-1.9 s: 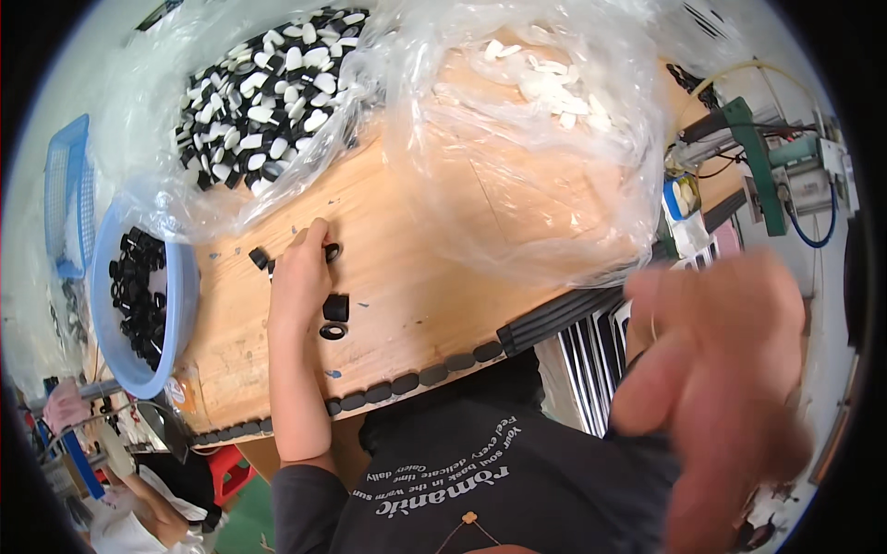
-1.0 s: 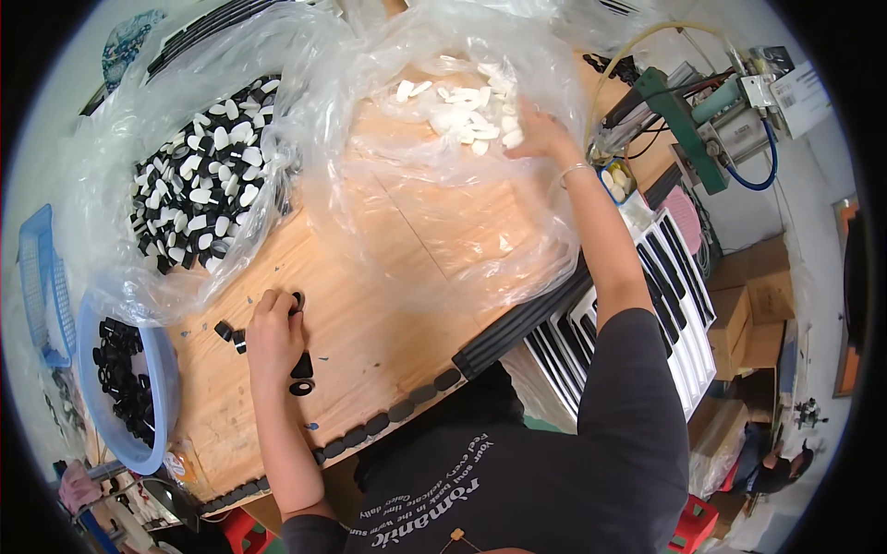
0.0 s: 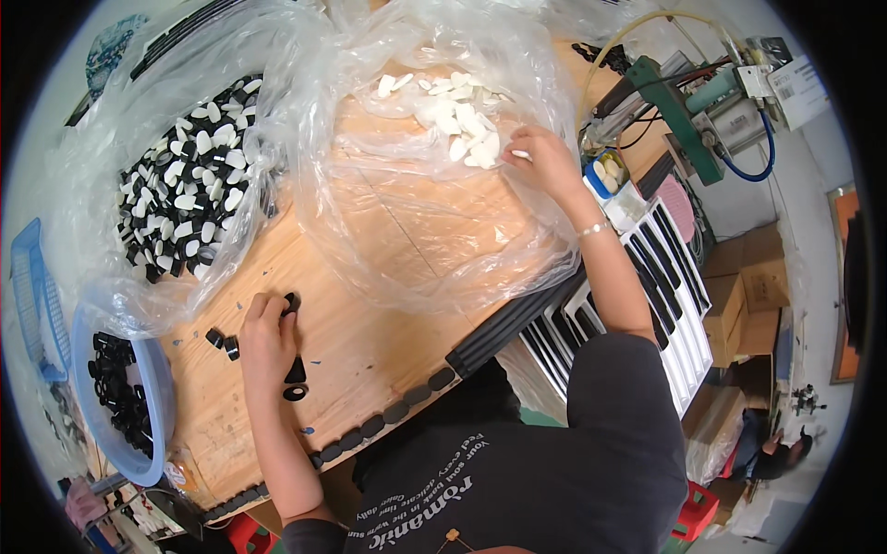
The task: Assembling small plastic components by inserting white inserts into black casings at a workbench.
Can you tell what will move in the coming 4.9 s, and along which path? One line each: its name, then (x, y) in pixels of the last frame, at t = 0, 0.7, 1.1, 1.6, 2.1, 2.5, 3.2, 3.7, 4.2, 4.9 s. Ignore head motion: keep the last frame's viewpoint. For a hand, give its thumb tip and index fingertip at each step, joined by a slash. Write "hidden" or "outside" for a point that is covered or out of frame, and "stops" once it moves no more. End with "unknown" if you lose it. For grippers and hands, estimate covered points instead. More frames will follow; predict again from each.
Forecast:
black plastic casing: (291, 302) (312, 299) (305, 296) (301, 294) (300, 283) (304, 270) (291, 298) (303, 291) (295, 289) (303, 284)
white plastic insert: (521, 154) (351, 211) (320, 238) (309, 297) (317, 275) (300, 282) (298, 300) (310, 285) (299, 288) (301, 291)
left hand: (288, 316)/(282, 309) (312, 311)/(305, 290) (308, 308)/(298, 288) (308, 306)/(292, 287) (300, 301)/(292, 294) (300, 299)/(297, 294) (293, 301)/(289, 291) (301, 301)/(301, 294) stops
right hand: (507, 156)/(509, 145) (337, 220)/(367, 211) (317, 238)/(326, 238) (317, 297)/(307, 290) (312, 290)/(298, 282) (311, 289)/(301, 267) (310, 299)/(307, 292) (315, 287)/(315, 285) (312, 295)/(307, 284) (320, 290)/(316, 282)

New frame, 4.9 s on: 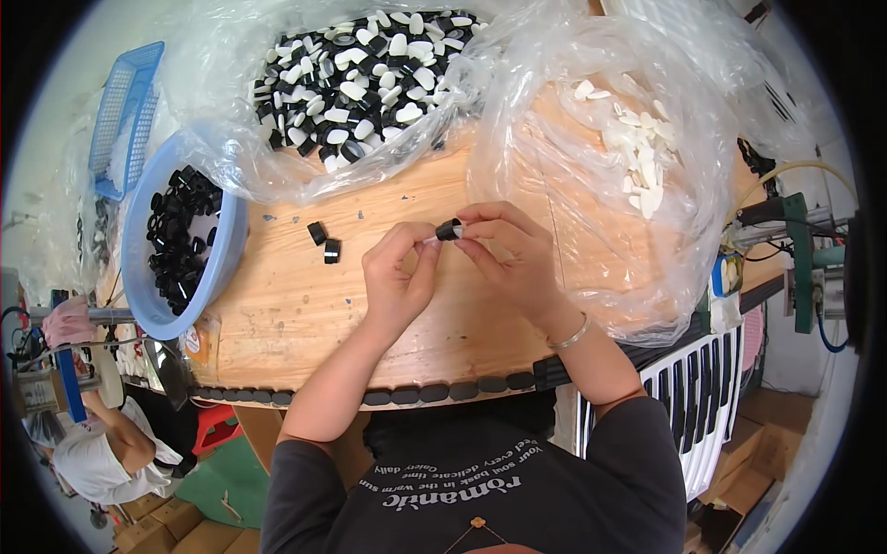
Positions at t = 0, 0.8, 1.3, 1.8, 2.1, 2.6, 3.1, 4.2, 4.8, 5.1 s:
black plastic casing: (448, 230) (438, 236) (454, 243) (444, 235) (445, 234) (445, 233) (444, 232) (444, 248) (438, 253) (440, 260)
white plastic insert: (442, 235) (443, 238) (441, 246) (430, 238) (451, 232) (450, 233) (451, 232) (450, 248) (442, 254) (441, 260)
right hand: (462, 244)/(466, 235) (464, 240)/(461, 230) (466, 245)/(468, 239) (460, 249)/(458, 237) (454, 251)/(464, 229) (456, 254)/(459, 235) (457, 249)/(464, 231) (450, 266)/(457, 253) (452, 268)/(452, 253) (452, 277)/(452, 261)

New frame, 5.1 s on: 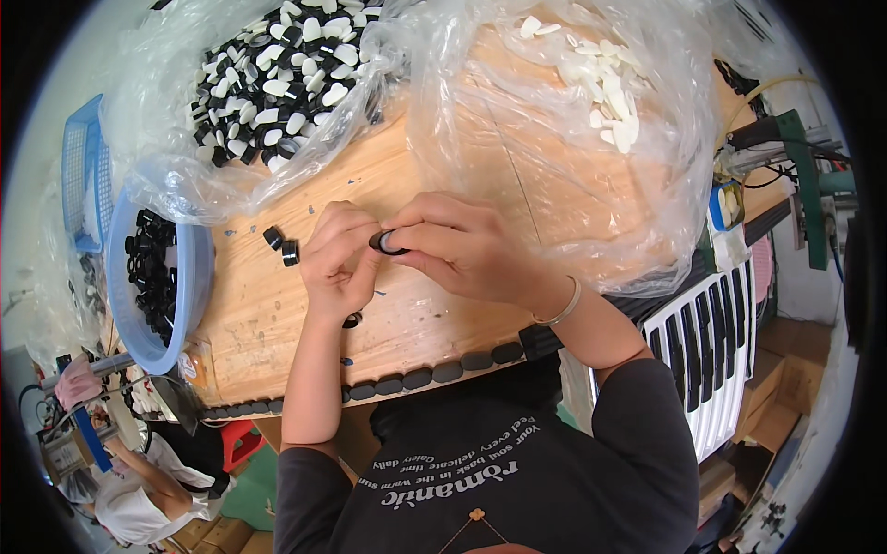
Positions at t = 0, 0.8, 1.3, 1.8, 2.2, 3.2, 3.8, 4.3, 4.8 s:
black plastic casing: (387, 242) (384, 220) (311, 226) (355, 219) (355, 224) (395, 227) (383, 232) (394, 237) (399, 240)
white plastic insert: (388, 242) (387, 220) (311, 226) (355, 219) (355, 224) (395, 227) hidden hidden hidden
white plastic insert: hidden hidden hidden hidden hidden (438, 198) (386, 234) hidden hidden
left hand: (386, 240)/(381, 231) (397, 230)/(368, 201) (334, 233)/(301, 207) (366, 232)/(342, 198) (364, 236)/(343, 203) (400, 241)/(379, 211) (396, 242)/(369, 215) (402, 240)/(381, 212) (405, 245)/(389, 221)
right hand: (401, 259)/(394, 243) (407, 244)/(400, 222) (577, 191)/(585, 186) (612, 133)/(611, 89) (659, 179)/(663, 151) (448, 207)/(452, 190) (405, 239)/(400, 234) (400, 236)/(386, 222) (396, 245)/(407, 242)

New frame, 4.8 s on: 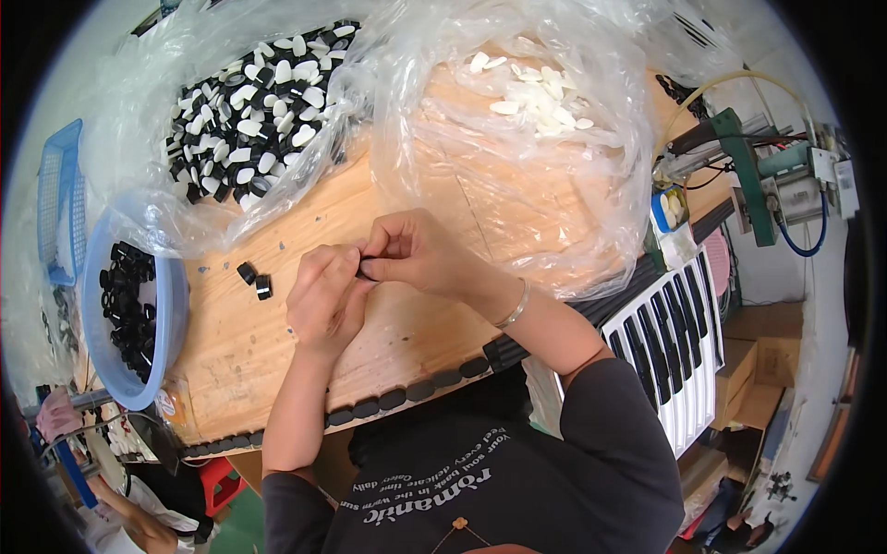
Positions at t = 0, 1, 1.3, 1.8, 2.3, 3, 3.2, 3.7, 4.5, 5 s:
black plastic casing: (366, 267) (336, 238) (335, 244) (334, 248) (350, 262) (367, 220) (348, 187) hidden hidden hidden
white plastic insert: hidden (335, 239) (333, 243) (335, 241) (340, 239) (347, 236) (333, 203) hidden hidden hidden
black plastic casing: (247, 273) (247, 273) (247, 273) (247, 273) (247, 273) (247, 273) (247, 273) (259, 248) (350, 249) (349, 252)
left hand: (372, 272)/(358, 249) (344, 255)/(318, 222) (345, 259)/(316, 226) (344, 256)/(318, 236) (363, 270)/(334, 245) (327, 245)/(334, 250) (310, 243)/(301, 246) (264, 255)/(252, 259) (352, 263)/(342, 236) (353, 266)/(343, 243)
right hand: (363, 272)/(373, 268) (483, 73)/(482, 70) (482, 65)/(482, 58) (343, 249)/(340, 247) (347, 257)/(350, 247) (370, 231)/(358, 210) (341, 183)/(337, 161) (510, 95)/(512, 87) (375, 259)/(360, 254) (375, 261)/(361, 250)

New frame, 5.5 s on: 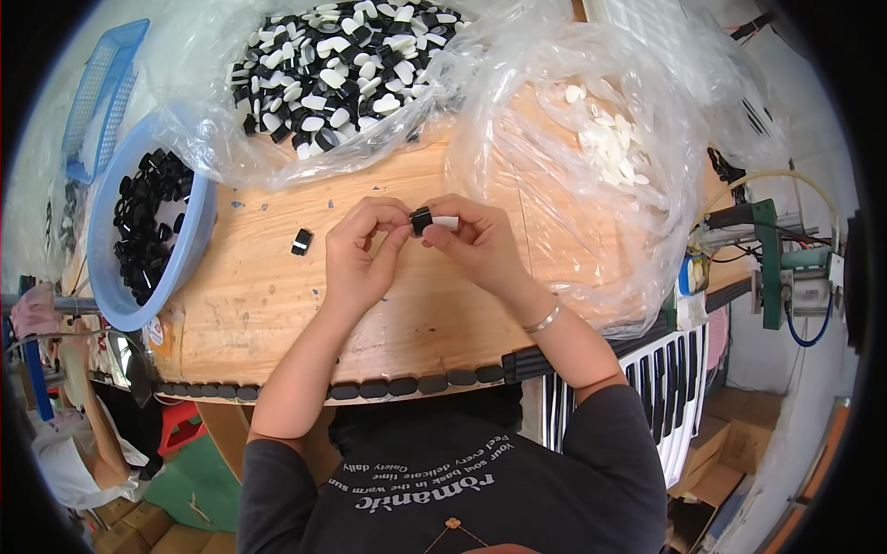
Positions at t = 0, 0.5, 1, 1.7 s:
white plastic insert: (443, 223) (443, 225) (415, 217) (423, 227)
right hand: (425, 233)/(419, 216) (427, 237)/(423, 221) (430, 232)/(436, 207) (428, 242)/(438, 223)

